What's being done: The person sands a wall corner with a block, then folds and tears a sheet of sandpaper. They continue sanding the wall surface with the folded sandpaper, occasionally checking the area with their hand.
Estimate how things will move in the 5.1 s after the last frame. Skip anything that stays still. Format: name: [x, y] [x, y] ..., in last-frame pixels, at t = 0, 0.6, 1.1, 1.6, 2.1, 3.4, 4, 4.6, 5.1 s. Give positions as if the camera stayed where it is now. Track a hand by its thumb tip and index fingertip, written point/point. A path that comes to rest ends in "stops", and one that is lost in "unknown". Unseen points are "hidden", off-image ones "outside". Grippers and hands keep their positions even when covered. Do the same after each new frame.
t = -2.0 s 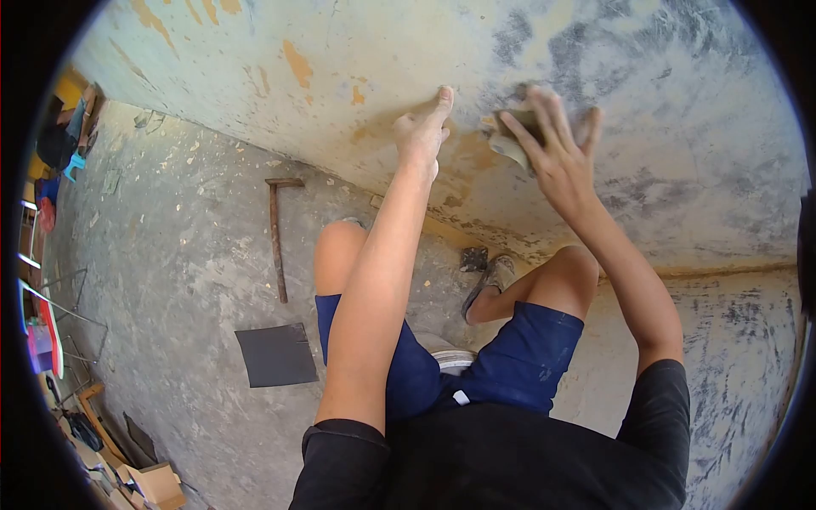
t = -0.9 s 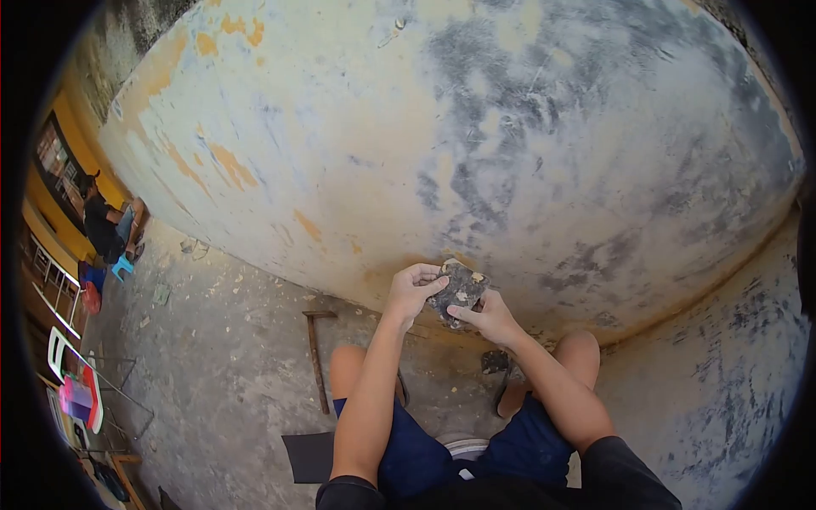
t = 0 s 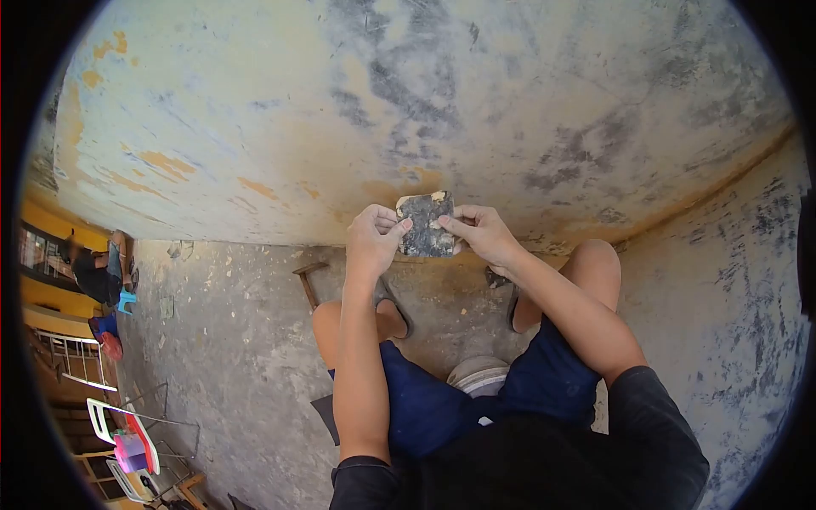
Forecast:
worn sandpaper piece: [426, 224] [434, 238] [440, 260] [436, 236] [441, 217] [549, 232] [546, 223] [529, 235] [463, 244]
left hand: [408, 223]/[395, 221] [435, 228]/[428, 225] [427, 238]/[421, 234] [427, 229]/[417, 228] [436, 208]/[440, 207] [545, 216]/[549, 220] [542, 212]/[547, 211] [523, 219]/[528, 224] [444, 248]/[448, 245]
right hand: [440, 223]/[438, 224] [434, 261]/[435, 241] [439, 259]/[448, 238] [443, 242]/[446, 241] [448, 225]/[450, 223] [554, 236]/[553, 236] [554, 225]/[553, 226] [543, 248]/[547, 243] [497, 282]/[497, 278]

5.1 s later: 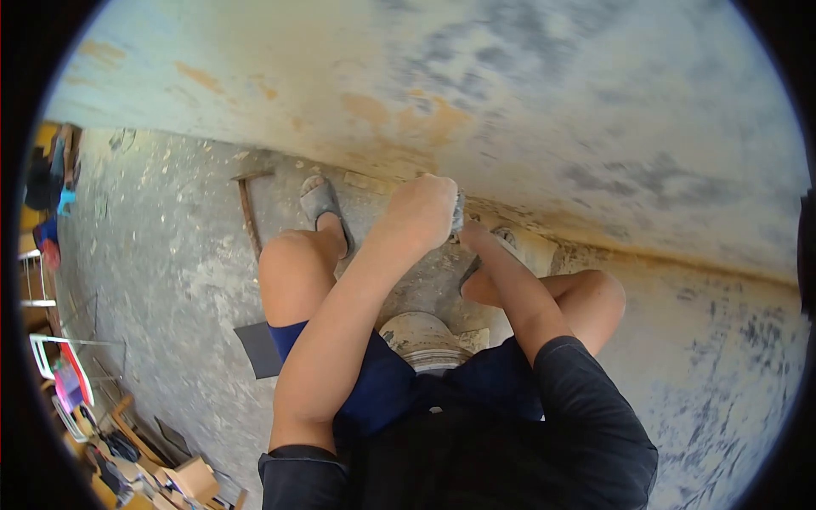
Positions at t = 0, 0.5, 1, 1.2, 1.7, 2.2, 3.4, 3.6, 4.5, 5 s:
worn sandpaper piece: [456, 213] [418, 192] [423, 251] [465, 254] [504, 265] [500, 257] [532, 218] [523, 221] [468, 244] [475, 258]
worn sandpaper piece: [470, 239] [458, 243] [484, 243] [502, 236] [522, 232] [521, 227] [514, 251] [510, 250] [528, 229] [524, 233]
left hand: [431, 211]/[435, 207] [398, 197]/[400, 194] [415, 206]/[424, 208] [455, 217]/[459, 223] [513, 230]/[484, 231] [513, 218]/[485, 217] [528, 228]/[509, 219] [523, 227]/[503, 219] [456, 238]/[454, 218] [527, 224]/[519, 212]
right hand: [462, 242]/[462, 236] [461, 233]/[459, 226] [499, 230]/[497, 221] [535, 231]/[529, 221] [572, 227]/[557, 211] [576, 229]/[562, 207] [550, 221]/[533, 223] [539, 228]/[528, 230] [547, 215]/[549, 212] [545, 216]/[545, 217]

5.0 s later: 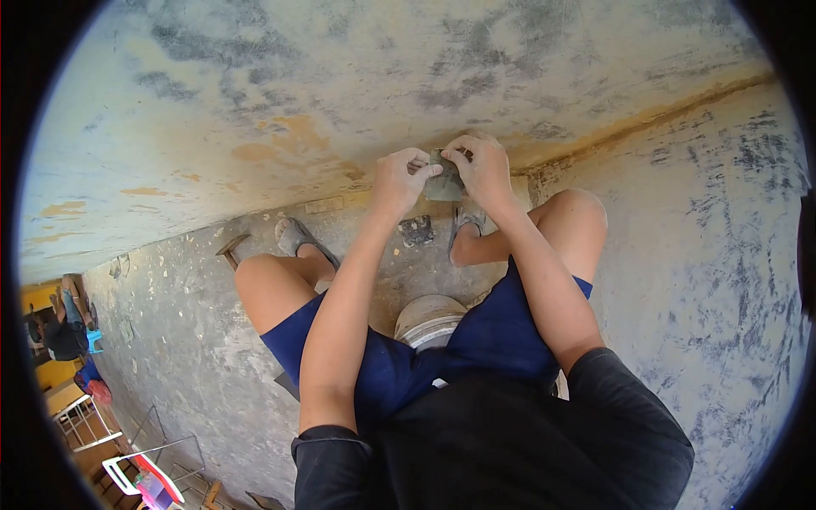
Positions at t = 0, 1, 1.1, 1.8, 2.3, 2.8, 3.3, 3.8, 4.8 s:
worn sandpaper piece: [444, 178] [455, 147] [452, 147] [457, 148] [443, 150] [438, 152] [452, 149] [456, 148] [437, 152]
left hand: [439, 169]/[430, 163] [443, 135]/[439, 147] [439, 136]/[435, 147] [444, 133]/[438, 143] [435, 135]/[429, 145] [429, 136]/[426, 146] [439, 133]/[434, 141] [444, 134]/[437, 143] [428, 135]/[423, 143]
right hand: [450, 153]/[452, 154] [459, 129]/[468, 131] [455, 129]/[463, 132] [462, 132]/[464, 133] [453, 133]/[454, 134] [447, 132]/[449, 137] [457, 133]/[457, 133] [460, 131]/[462, 133] [443, 132]/[447, 134]

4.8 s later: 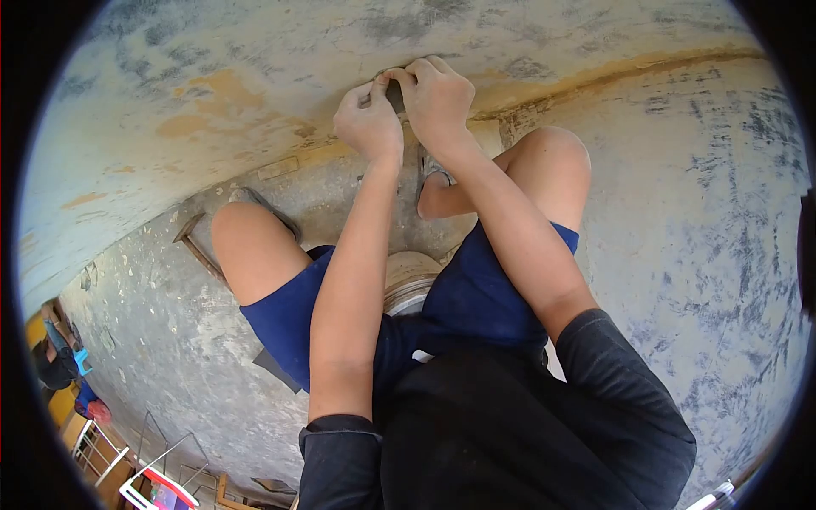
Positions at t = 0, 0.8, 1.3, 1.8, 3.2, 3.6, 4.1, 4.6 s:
worn sandpaper piece: [395, 94] [393, 93] [396, 92] [417, 86] [356, 100] [367, 99] stops
left hand: [384, 76]/[377, 86] [382, 74]/[379, 85] [384, 74]/[380, 85] [400, 71]/[393, 83] [345, 88]/[341, 97] [352, 86]/[347, 96] [352, 94]/[341, 99] [359, 88]/[354, 96]
right hand: [401, 70]/[406, 73] [401, 70]/[406, 71] [404, 68]/[411, 72] [419, 65]/[430, 69] [364, 83]/[368, 83] [372, 80]/[380, 82] [365, 80]/[383, 84] [367, 86]/[388, 93]

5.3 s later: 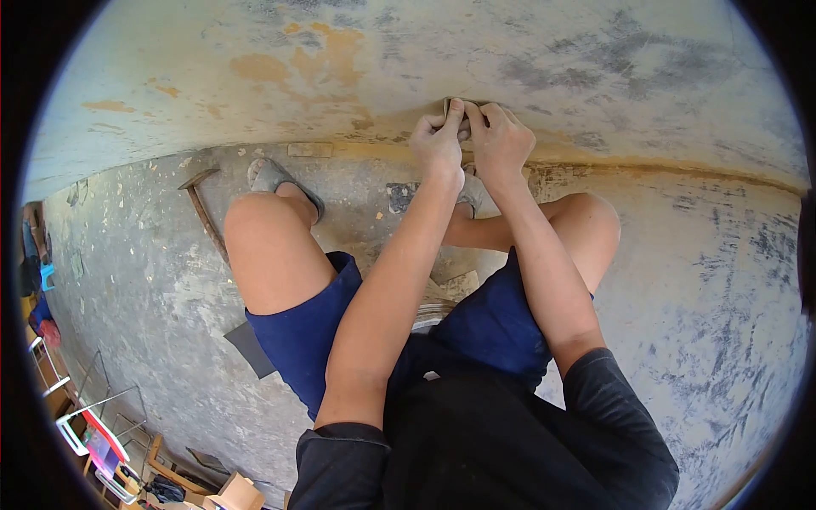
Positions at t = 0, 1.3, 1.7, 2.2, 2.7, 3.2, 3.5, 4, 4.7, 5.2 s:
worn sandpaper piece: [462, 119] [458, 120] [463, 121] [466, 120] [457, 118] [461, 121] [449, 118] [440, 116] [468, 119] [459, 114]
left hand: [452, 100]/[448, 117] [445, 100]/[445, 119] [448, 101]/[451, 118] [451, 99]/[453, 115] [444, 100]/[446, 116] [448, 100]/[451, 116] [437, 97]/[442, 114] [429, 97]/[433, 115] [453, 92]/[456, 112] [447, 89]/[449, 108]
right hand: [465, 104]/[474, 113] [457, 106]/[465, 110] [464, 105]/[470, 110] [467, 103]/[473, 109] [455, 104]/[466, 111] [462, 105]/[475, 114] [455, 101]/[466, 110] [445, 100]/[456, 108] [471, 96]/[482, 108] [462, 91]/[476, 104]

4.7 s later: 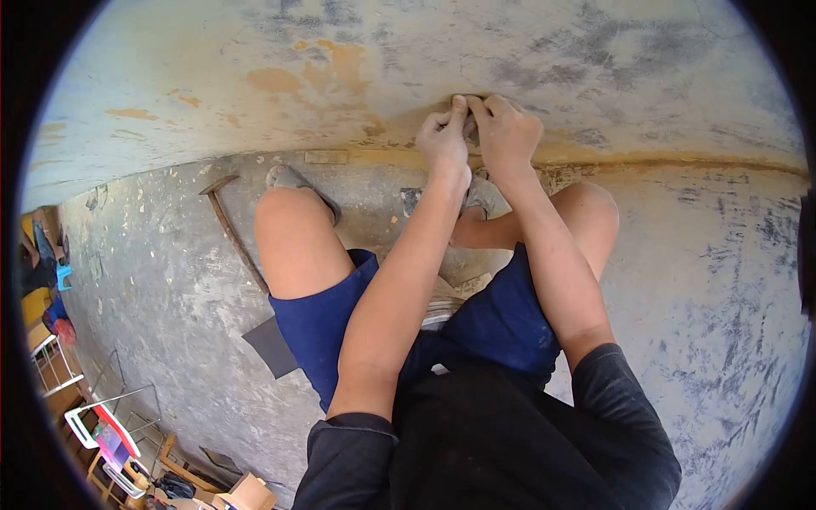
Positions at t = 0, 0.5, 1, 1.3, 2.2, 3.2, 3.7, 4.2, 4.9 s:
worn sandpaper piece: [469, 121] [460, 117] [463, 118] [440, 117] [415, 117] [452, 172] [452, 173] [448, 167] [415, 126]
left hand: [454, 97]/[458, 115] [448, 94]/[451, 112] [452, 95]/[455, 114] [426, 98]/[432, 113] [377, 127]/[369, 103] [431, 152]/[428, 143] [443, 146]/[434, 141] [443, 144]/[442, 138] [405, 117]/[406, 110]
right hand: [469, 100]/[481, 111] [461, 95]/[475, 106] [464, 97]/[478, 106] [446, 104]/[459, 108] [442, 153]/[432, 138] [468, 163]/[473, 160] [462, 156]/[462, 155] [463, 155]/[461, 149] [423, 121]/[426, 111]

